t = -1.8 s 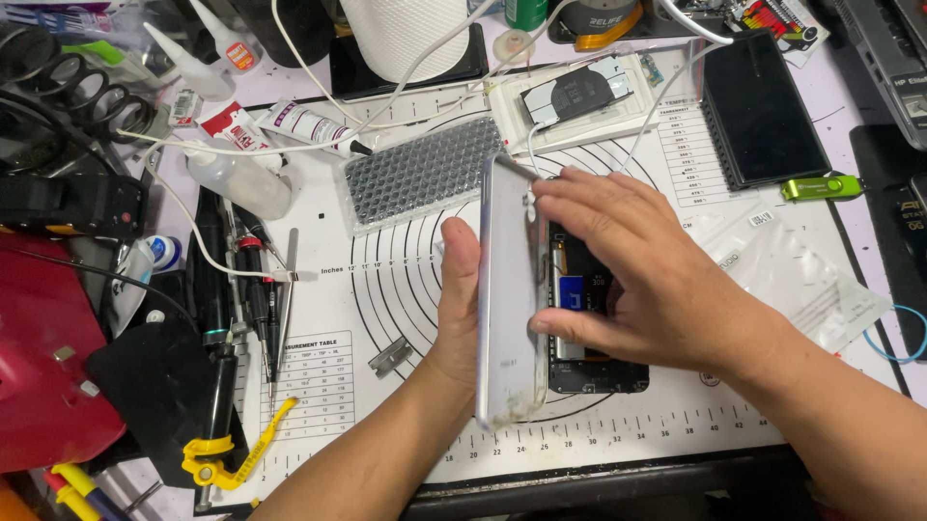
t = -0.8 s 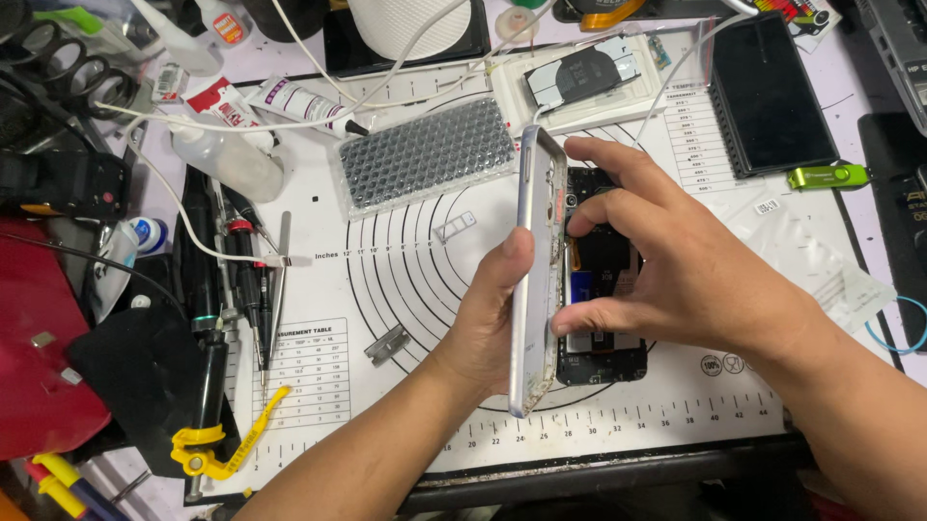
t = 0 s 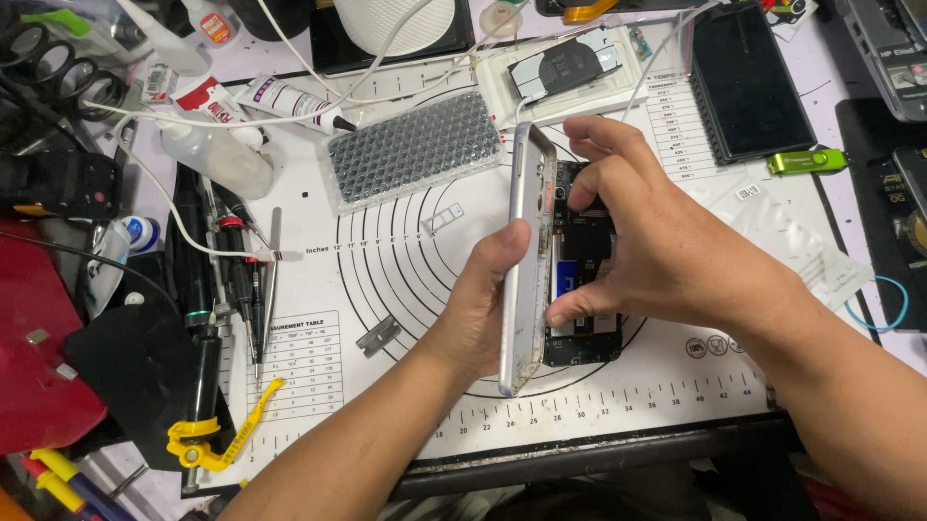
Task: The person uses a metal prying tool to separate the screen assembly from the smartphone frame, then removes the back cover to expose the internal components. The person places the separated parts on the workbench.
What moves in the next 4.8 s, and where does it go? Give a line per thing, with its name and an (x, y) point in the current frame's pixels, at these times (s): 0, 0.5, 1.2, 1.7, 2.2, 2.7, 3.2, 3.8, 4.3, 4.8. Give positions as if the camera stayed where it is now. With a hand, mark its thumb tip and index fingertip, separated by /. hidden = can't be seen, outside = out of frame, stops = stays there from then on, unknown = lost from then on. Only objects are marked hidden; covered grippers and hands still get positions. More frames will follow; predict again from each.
pale lavender phone back cover: (527, 259) (495, 241) (401, 217) (487, 170) (698, 177) (638, 175) stops
black smartphone body with exposed battery: (584, 263) (593, 258) (745, 196) (620, 370) (562, 356) (546, 349) (546, 349) (561, 327) (528, 331) (523, 333)
small black camera lens bracket: hidden hidden (577, 269) (577, 269) (577, 269) (634, 231) (684, 196) (649, 185) stops
left hand: (515, 221)/(588, 226) (438, 174)/(562, 188) (413, 193)/(422, 163) (526, 135)/(564, 117) (747, 127)/(794, 112) (570, 248)/(552, 239) (665, 195)/(663, 186) (75, 413)/(66, 397) (173, 339)/(180, 313) (259, 287)/(234, 264)
right hand: (551, 323)/(572, 175) (590, 281)/(596, 148) (842, 147)/(805, 165) (693, 343)/(662, 343) (633, 405)/(633, 275) (647, 404)/(608, 277) (765, 395)/(722, 288) (625, 359)/(586, 262) (594, 365)/(560, 270) (600, 379)/(564, 268)

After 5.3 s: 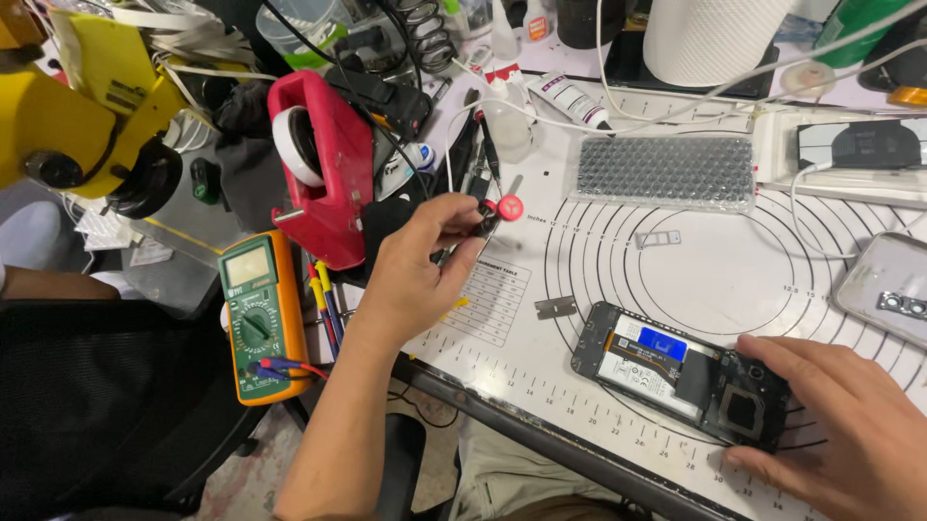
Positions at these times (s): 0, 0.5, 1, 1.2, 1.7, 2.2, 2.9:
black screwdriver with red cap: (475, 232) (421, 221) (451, 226) (453, 213) (453, 213) (453, 213) (356, 244)
black screwdriver with red cap: (474, 241) (474, 241) (474, 241) (474, 241) (474, 241) (485, 267) (478, 257)
white charging cable: (558, 126) (558, 126) (558, 126) (558, 126) (558, 126) (600, 178) (571, 158)
left hand: (476, 246)/(467, 204) (427, 265)/(391, 144) (441, 251)/(435, 210) (443, 258)/(441, 249) (481, 259)/(463, 244) (494, 282)/(497, 262) (326, 249)/(370, 191)

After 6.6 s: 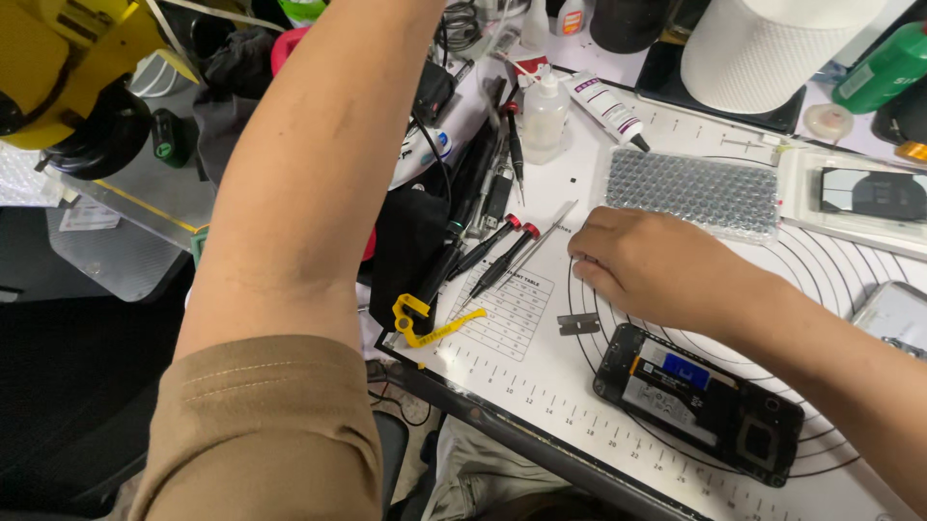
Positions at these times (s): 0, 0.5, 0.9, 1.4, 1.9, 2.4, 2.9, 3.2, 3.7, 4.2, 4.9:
black smartphone body with exposed battery: (698, 404) (698, 404) (698, 404) (698, 404) (677, 423) (691, 394) (736, 401) stops
silver precision screwdriver: hidden hidden hidden hidden (473, 171) (644, 271) (786, 330) (788, 334) (780, 347) (796, 350) (822, 355)
right hand: (580, 269)/(577, 255) (515, 184)/(535, 186) (517, 196)/(543, 191) (747, 394)/(756, 372) outside/(788, 423) (746, 477)/(788, 376) (752, 474)/(789, 369) (763, 484)/(795, 380) (753, 482)/(787, 382) (907, 437)/outside (822, 433)/(844, 387)

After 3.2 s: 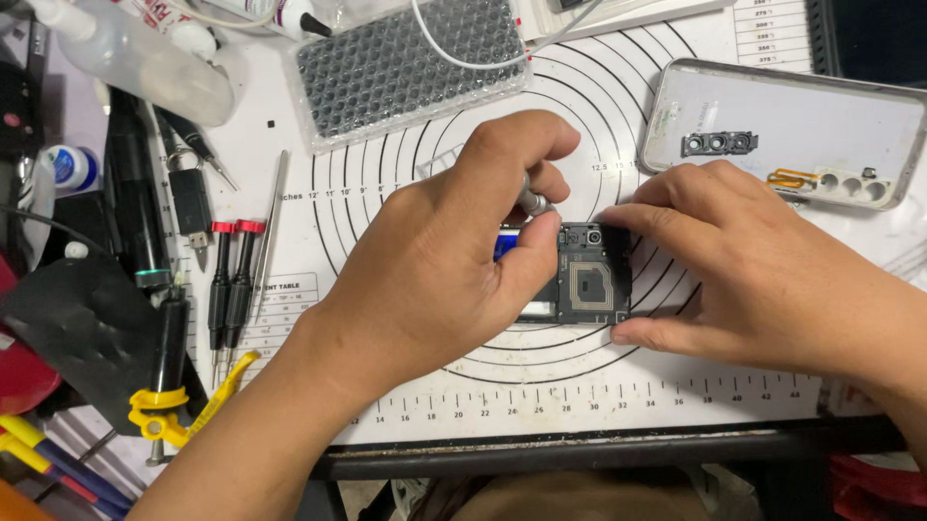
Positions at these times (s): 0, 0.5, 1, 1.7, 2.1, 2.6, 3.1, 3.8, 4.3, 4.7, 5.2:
silver precision screwdriver: (533, 203) (542, 217) (555, 216) (575, 213) hidden hidden hidden (560, 218) (516, 179) (536, 256) hidden
left hand: (557, 226)/(555, 134) (558, 240)/(575, 162) (571, 224)/(605, 159) (576, 231)/(604, 159) (565, 241)/(593, 177) (621, 220)/(601, 174) (625, 213)/(557, 203) (590, 237)/(609, 126) (564, 187)/(543, 122) (578, 254)/(550, 219) (561, 322)/(593, 299)
right hand: (623, 341)/(616, 214) (614, 343)/(613, 217) (735, 218)/(754, 129) (654, 263)/(658, 200) (608, 363)/(612, 203) (611, 355)/(614, 220) (607, 353)/(617, 222) (581, 249)/(572, 222) (566, 237)/(567, 220) (786, 98)/(808, 87) (668, 298)/(661, 209)

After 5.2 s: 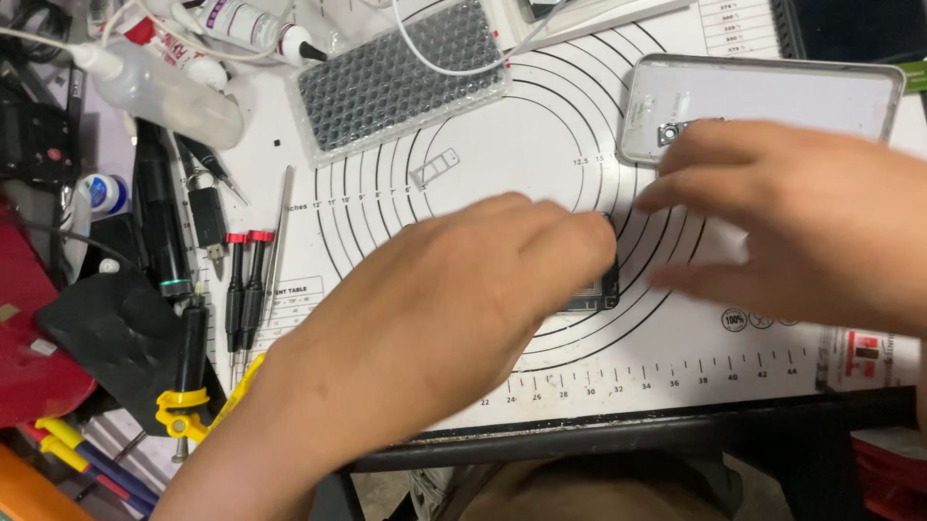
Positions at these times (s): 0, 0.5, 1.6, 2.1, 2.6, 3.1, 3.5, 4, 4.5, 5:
left hand: (543, 291)/(567, 264) (541, 289)/(558, 251) (574, 288)/(580, 255) (613, 256)/(604, 225) (620, 283)/(591, 238) (610, 291)/(581, 261) (582, 296)/(573, 247) (549, 291)/(566, 257) (603, 293)/(569, 268) (569, 257)/(536, 247)
right hand: (660, 277)/(648, 192) (609, 339)/(575, 200) (621, 329)/(617, 236) (617, 323)/(607, 231) (622, 317)/(618, 237) (888, 207)/outside (790, 210)/(817, 117) (743, 216)/(760, 166) (626, 282)/(627, 257) (570, 297)/(576, 279)

